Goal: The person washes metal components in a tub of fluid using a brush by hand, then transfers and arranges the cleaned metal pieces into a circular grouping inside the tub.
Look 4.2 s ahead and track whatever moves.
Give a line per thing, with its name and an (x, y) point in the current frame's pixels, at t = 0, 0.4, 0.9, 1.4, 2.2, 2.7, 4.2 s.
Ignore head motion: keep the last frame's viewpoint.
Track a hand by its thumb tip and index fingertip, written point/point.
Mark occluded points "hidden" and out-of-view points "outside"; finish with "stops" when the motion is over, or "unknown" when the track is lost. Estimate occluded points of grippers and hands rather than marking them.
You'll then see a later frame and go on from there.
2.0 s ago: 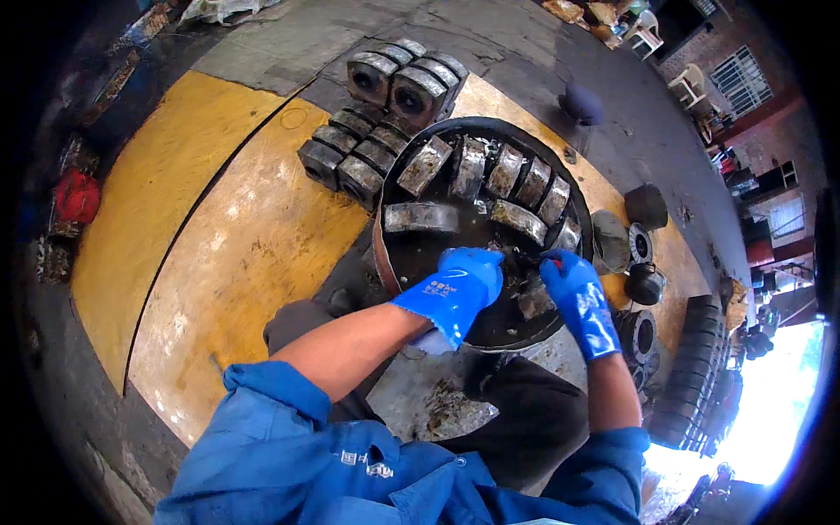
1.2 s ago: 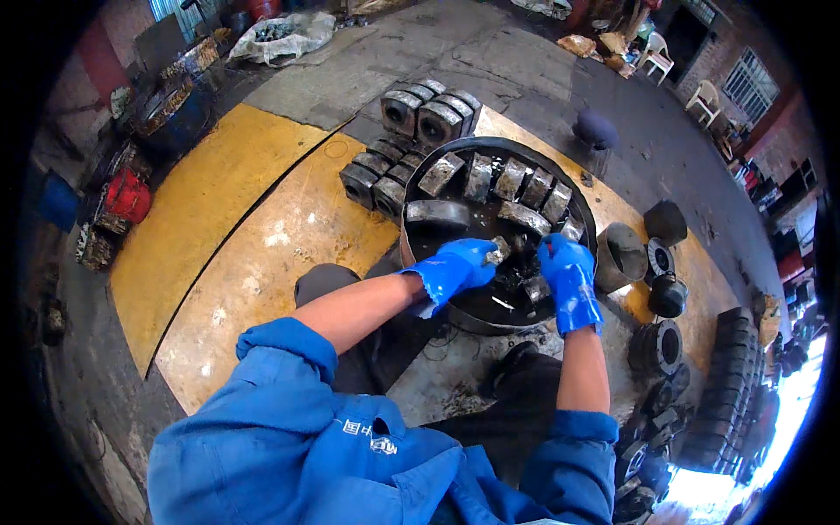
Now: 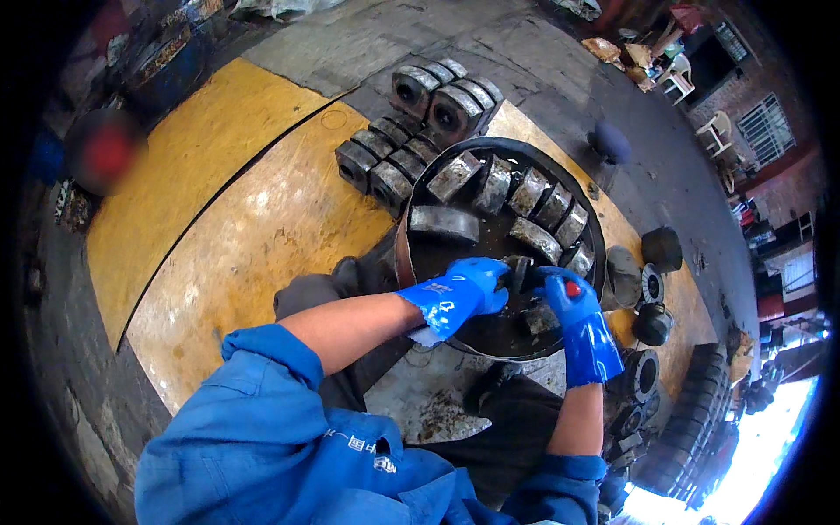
red-tipped scrub brush: (539, 278) (529, 274) (535, 286) (533, 273) (502, 274) (477, 267) (550, 271)
curved shiny metal block: (503, 276) (490, 283) (491, 281) (498, 279) (489, 264) (496, 270) (496, 270)
left hand: (505, 294)/(505, 274) (482, 237)/(484, 226) (491, 267)/(484, 239) (485, 308)/(483, 259) (479, 259)/(483, 239) (460, 209)/(465, 191) (461, 183)/(461, 167)
right hand: (549, 278)/(543, 272) (532, 275)/(529, 270) (549, 282)/(540, 281) (532, 274)/(530, 269) (504, 278)/(508, 271) (484, 269)/(480, 262) (557, 267)/(555, 268)

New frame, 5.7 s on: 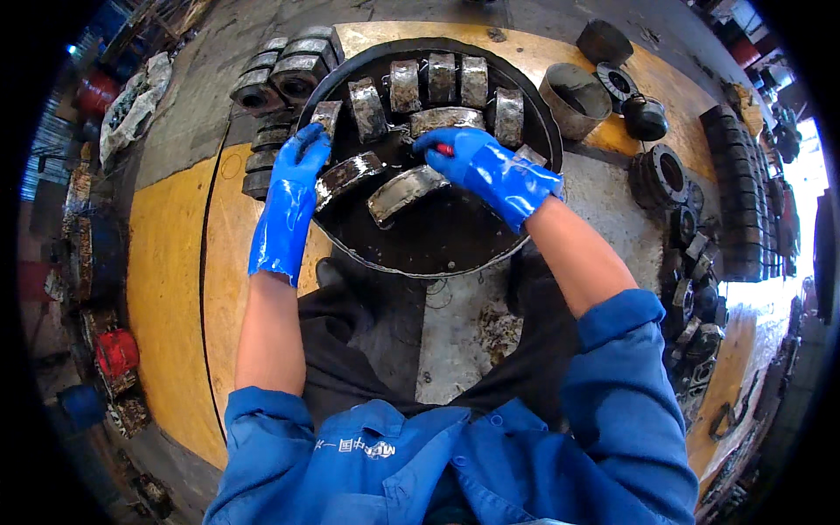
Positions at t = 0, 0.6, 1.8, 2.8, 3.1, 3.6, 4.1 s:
red-tipped scrub brush: (423, 144) (512, 118) (572, 153) (473, 224) (515, 137) (538, 87) (534, 137)
left hand: (324, 142)/(321, 127) (337, 144)/(333, 128) (400, 188)/(396, 161) (397, 206)/(385, 175) (398, 205)/(385, 176) (396, 212)/(383, 182) (400, 204)/(386, 175)
right hand: (430, 157)/(419, 145) (522, 112)/(517, 115) (576, 140)/(568, 144) (471, 223)/(477, 218) (522, 128)/(517, 133) (555, 75)/(545, 79) (537, 129)/(534, 141)

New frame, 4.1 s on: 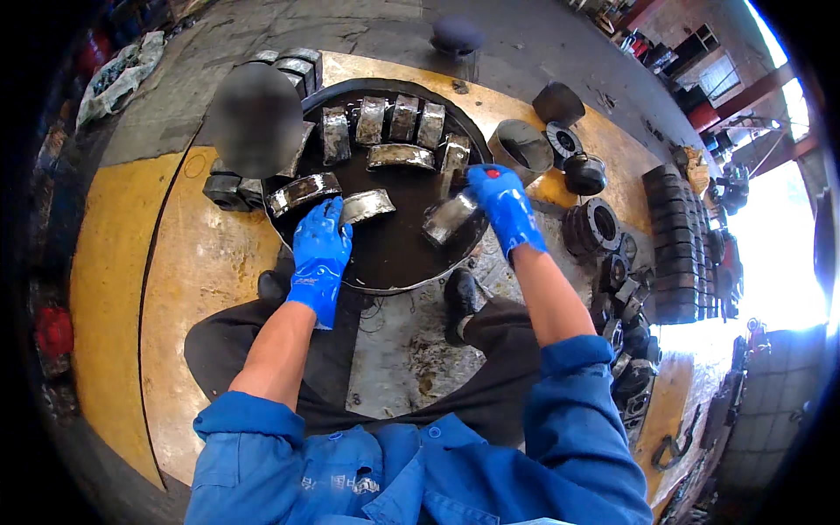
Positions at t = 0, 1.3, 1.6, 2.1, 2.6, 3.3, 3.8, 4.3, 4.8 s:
red-tipped scrub brush: (470, 177) (443, 110) (458, 154) (405, 214) (410, 96) (395, 131) (412, 182) (404, 175) (374, 115)
right hand: (474, 171)/(469, 181) (457, 101)/(452, 106) (463, 135)/(457, 142) (402, 209)/(407, 210) (415, 96)/(412, 91) (391, 137)/(389, 132) (405, 184)/(402, 183) (407, 176)/(397, 170) (378, 114)/(372, 110)

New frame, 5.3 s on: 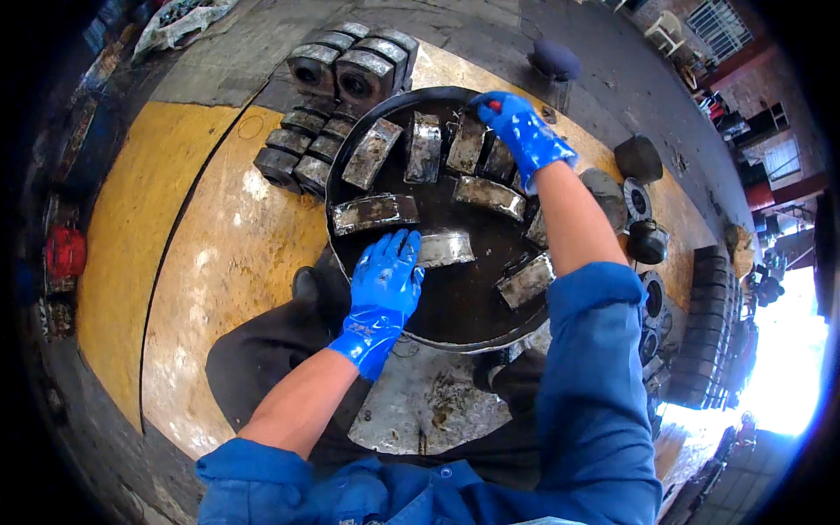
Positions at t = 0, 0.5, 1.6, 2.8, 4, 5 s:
red-tipped scrub brush: (474, 110) (467, 156) (476, 211) (416, 125) (440, 171) (438, 114)
right hand: (478, 109)/(474, 101) (475, 158)/(465, 146) (480, 216)/(476, 205) (440, 112)/(429, 114) (448, 160)/(446, 160) (443, 113)/(439, 103)

